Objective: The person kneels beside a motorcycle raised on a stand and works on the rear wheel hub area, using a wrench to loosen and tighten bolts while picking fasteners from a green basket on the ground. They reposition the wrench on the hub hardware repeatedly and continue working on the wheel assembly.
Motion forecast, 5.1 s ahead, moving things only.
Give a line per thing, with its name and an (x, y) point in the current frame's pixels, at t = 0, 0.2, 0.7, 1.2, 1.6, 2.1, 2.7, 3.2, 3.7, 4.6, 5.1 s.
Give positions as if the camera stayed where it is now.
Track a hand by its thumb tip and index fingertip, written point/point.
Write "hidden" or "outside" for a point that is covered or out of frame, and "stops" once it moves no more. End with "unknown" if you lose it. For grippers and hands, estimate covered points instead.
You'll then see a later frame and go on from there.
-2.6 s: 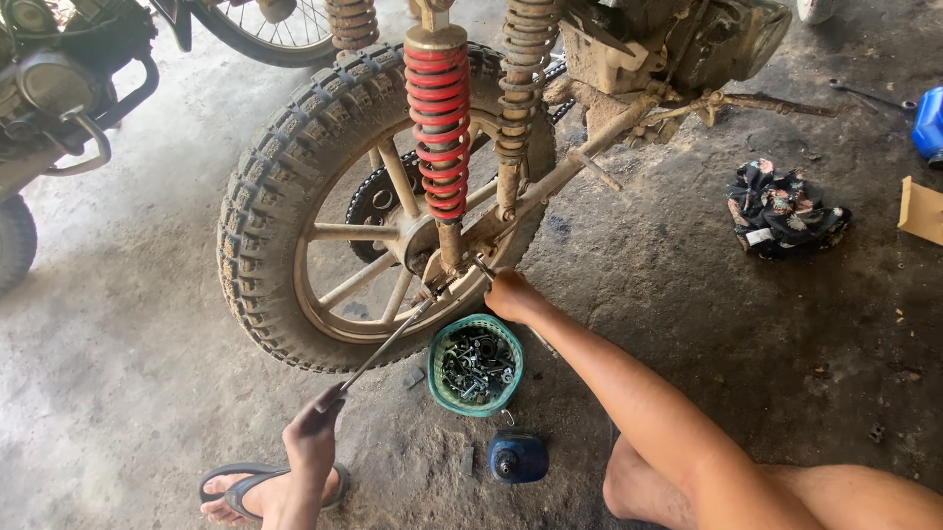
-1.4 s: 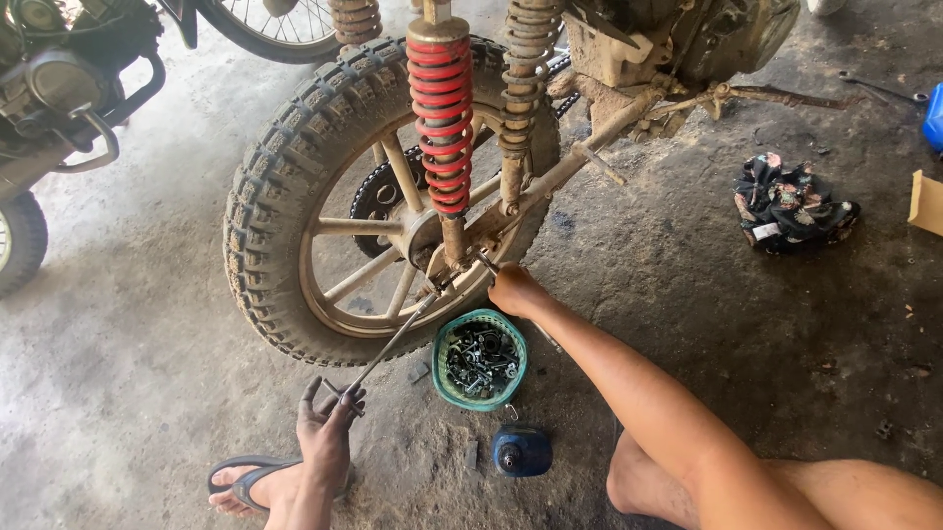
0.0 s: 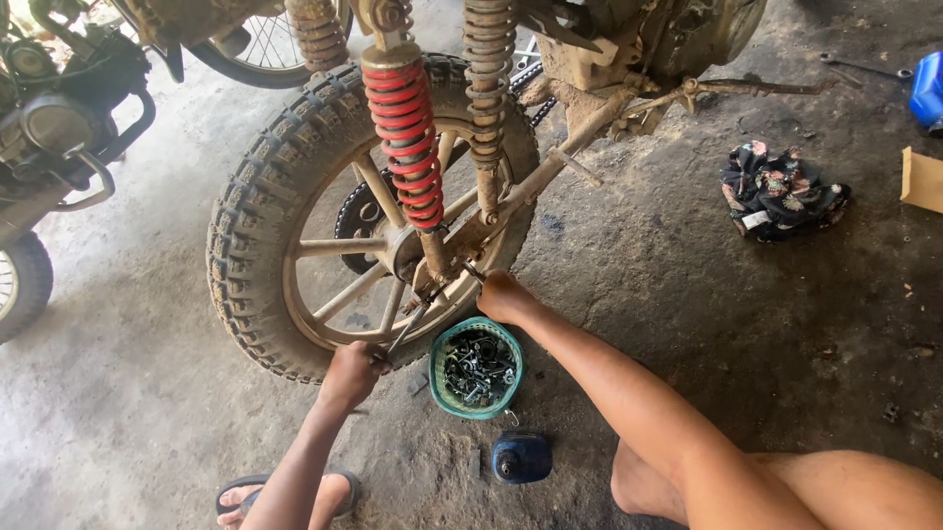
T-handle socket wrench: (398, 342) (397, 342) (401, 338) (405, 335) (404, 331) (391, 345) (378, 361) (383, 360) stops
left hand: (386, 363)/(392, 357) (391, 363)/(390, 355) (391, 355)/(391, 351) (397, 352)/(399, 347) (402, 344)/(399, 344) (375, 373)/(367, 365) (350, 414)/(354, 405) (331, 399)/(352, 396) (346, 420)/(349, 404) (359, 416)/(357, 395) (331, 401)/(359, 402)

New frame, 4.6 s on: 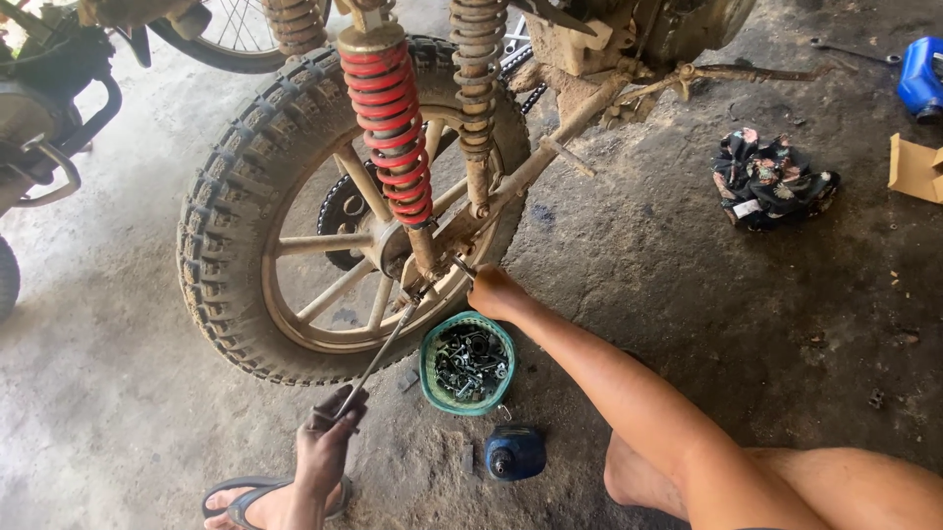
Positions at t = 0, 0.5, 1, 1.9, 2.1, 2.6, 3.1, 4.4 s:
left hand: (351, 418)/(348, 396) (322, 404)/(351, 403) (344, 412)/(347, 409) (353, 416)/(359, 394) (339, 406)/(338, 384) (326, 404)/(350, 391) (342, 420)/(350, 398) (355, 414)/(356, 395)

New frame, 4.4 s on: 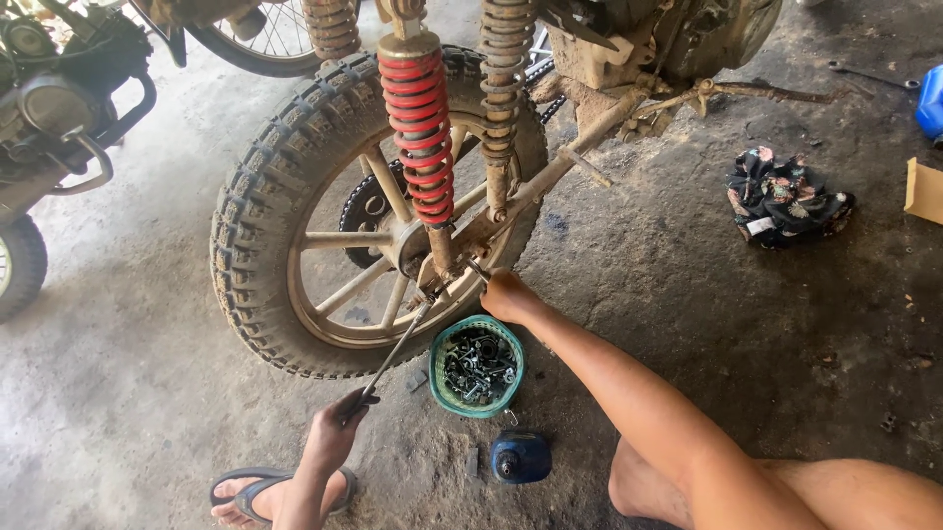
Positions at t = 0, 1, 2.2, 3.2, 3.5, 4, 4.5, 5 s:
T-handle socket wrench: (389, 359) (388, 356) (387, 391) (383, 386) (383, 386) (375, 366) stops
metal locking pliers: (502, 294) (505, 294) (514, 304) (542, 300) (601, 326) (626, 347) stops
left hand: (361, 408)/(363, 390) (358, 411)/(359, 392) (342, 418)/(354, 423) (345, 426)/(356, 432) (346, 428)/(356, 433) (339, 409)/(353, 415) (336, 406)/(353, 413) (336, 408)/(348, 392)
right hand: (486, 295)/(492, 287) (486, 296)/(490, 288) (521, 319)/(528, 309) (558, 308)/(555, 295) (539, 299)/(547, 295) (393, 336)/(391, 339) (394, 330)/(389, 338) (402, 318)/(399, 327)

